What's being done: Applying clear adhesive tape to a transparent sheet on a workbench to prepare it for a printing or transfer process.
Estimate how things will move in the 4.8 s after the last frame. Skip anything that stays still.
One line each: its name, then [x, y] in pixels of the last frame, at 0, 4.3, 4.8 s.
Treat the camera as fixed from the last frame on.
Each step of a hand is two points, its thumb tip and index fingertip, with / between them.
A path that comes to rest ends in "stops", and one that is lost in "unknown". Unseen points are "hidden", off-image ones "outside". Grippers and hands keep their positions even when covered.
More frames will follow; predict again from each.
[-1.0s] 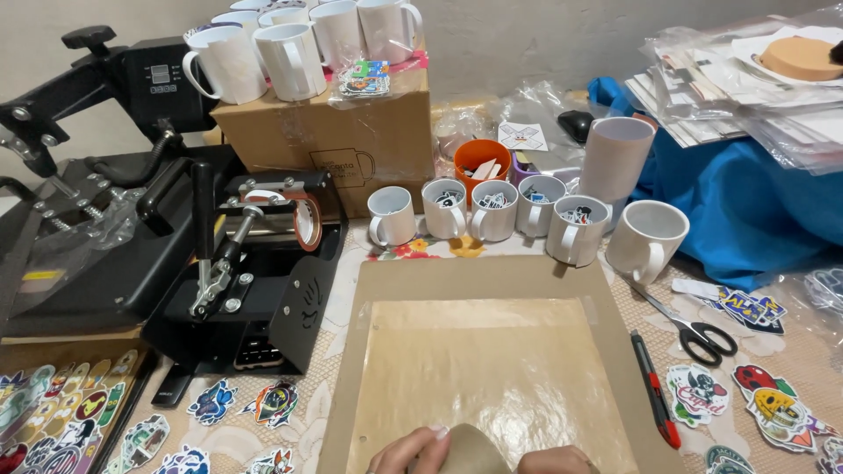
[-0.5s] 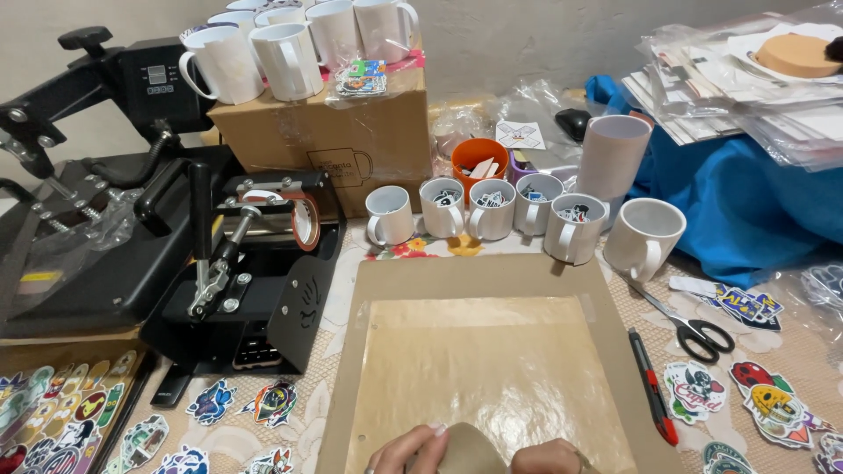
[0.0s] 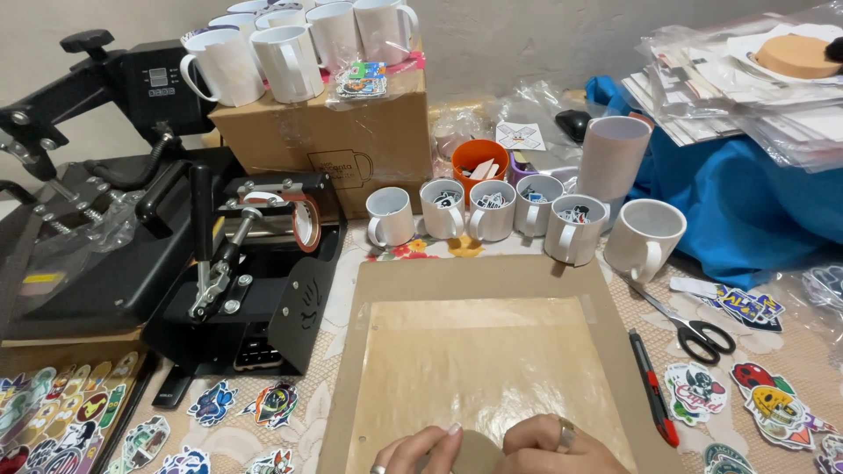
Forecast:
roll of clear packing tape: [477, 454] [506, 442] [545, 449]
left hand: [461, 447]/[460, 429] [434, 433]/[437, 446] [334, 407]/[337, 407]

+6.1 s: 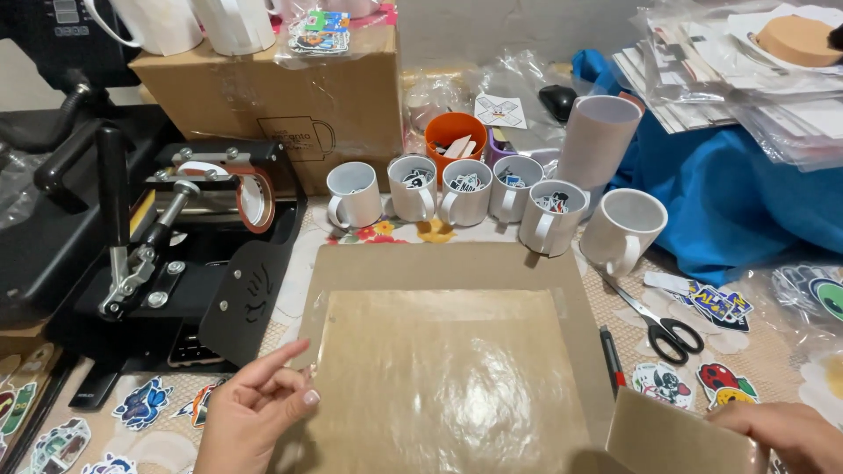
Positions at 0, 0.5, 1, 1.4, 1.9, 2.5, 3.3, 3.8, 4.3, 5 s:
roll of clear packing tape: [672, 437] [664, 432] [666, 421] [696, 400] [660, 379] [628, 361] [616, 357] [602, 338] stops
left hand: [318, 394]/[305, 341] [312, 387]/[315, 380] [287, 371]/[290, 373] [301, 352]/[302, 357] [296, 342]/[296, 332] [315, 340]/[316, 345] stops
right hand: outside/[695, 444] outside/[678, 442] [645, 459]/[669, 420] [681, 432]/[679, 369] unknown

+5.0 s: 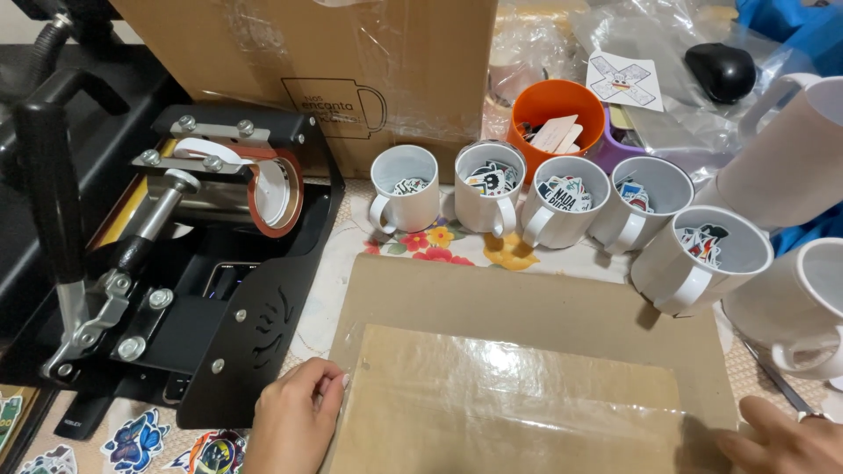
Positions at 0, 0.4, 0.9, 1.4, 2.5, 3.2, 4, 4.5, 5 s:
roll of clear packing tape: [746, 454] [745, 455] [737, 454] [735, 457] outside [838, 468] [739, 471] [676, 468] outside
left hand: [338, 382]/[339, 383] [343, 384]/[337, 381] [418, 441]/[369, 358] [454, 462]/[393, 360] [524, 442]/[521, 436] outside unknown
right hand: [727, 444]/[686, 410] [733, 442]/[703, 425] [731, 459]/[716, 432] [727, 452]/[736, 438] outside/[736, 439] outside/[729, 394] outside/[654, 403] [624, 465]/[628, 401] outside/[719, 442]

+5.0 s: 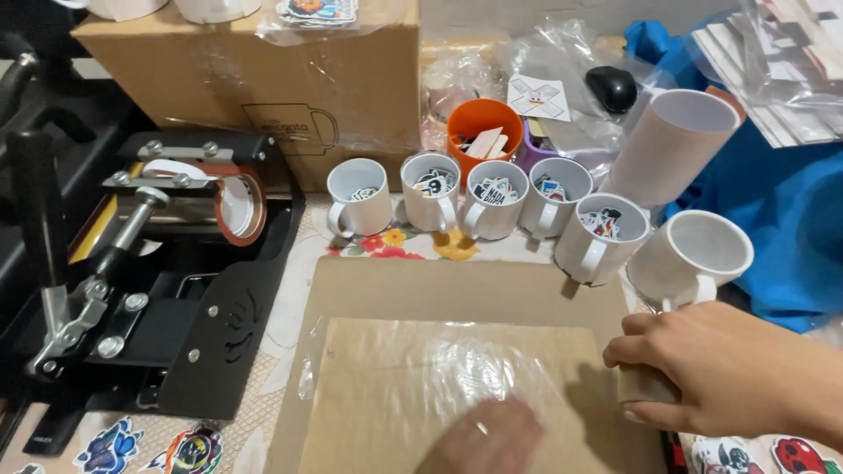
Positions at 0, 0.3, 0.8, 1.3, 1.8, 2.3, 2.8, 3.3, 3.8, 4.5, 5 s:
roll of clear packing tape: [645, 383] [667, 390] [667, 389] [673, 376] [691, 376] [716, 377] [725, 388] stops
red and black utility knife: [674, 452] [674, 452] [674, 452] [674, 452] [674, 452] [674, 452] [694, 464] outside [638, 406] [637, 407] [746, 409]
left hand: [536, 468]/[516, 390] [538, 451]/[508, 358] [606, 460]/[563, 356] outside/[593, 368] outside/[597, 368] outside/[619, 384] outside/[631, 395] outside/[624, 396] outside/[625, 391] outside/[624, 392] outside/[621, 390]
right hand: [629, 414]/[616, 372] [641, 413]/[636, 390] [640, 422]/[634, 383] [663, 421]/[637, 334] [709, 413]/[668, 326] [743, 399]/[689, 332] outside/[709, 451] outside [628, 449]/[637, 398] [623, 469]/[647, 413] [716, 458]/[744, 399]

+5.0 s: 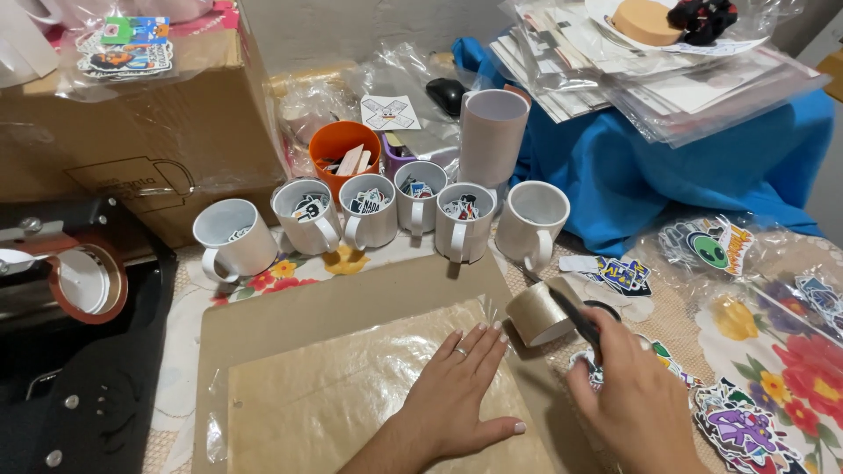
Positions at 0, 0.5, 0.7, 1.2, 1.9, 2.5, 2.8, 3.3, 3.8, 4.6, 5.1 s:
roll of clear packing tape: [544, 312] [561, 319] [567, 318] [655, 301] [569, 338] [528, 343] stops
red and black utility knife: [577, 320] [568, 295] [572, 291] [682, 274] [539, 304] [471, 346] stops
left hand: [524, 426]/[503, 341] [528, 431]/[507, 344] [530, 431]/[508, 345] [539, 433]/[509, 335] [365, 466]/[298, 419] outside/[302, 433] outside/[299, 434] outside/[295, 437] outside/[294, 439] outside/[302, 435] outside/[313, 434]
right hand: [576, 367]/[583, 315] [595, 315]/[582, 281] [594, 306]/[587, 280] [703, 307]/[688, 258] [544, 359]/[543, 304] [314, 391]/[319, 392] [335, 375]/[342, 383] [373, 358]/[384, 368] [328, 384]/[337, 393] [276, 401]/[287, 408] [220, 429]/[222, 439]

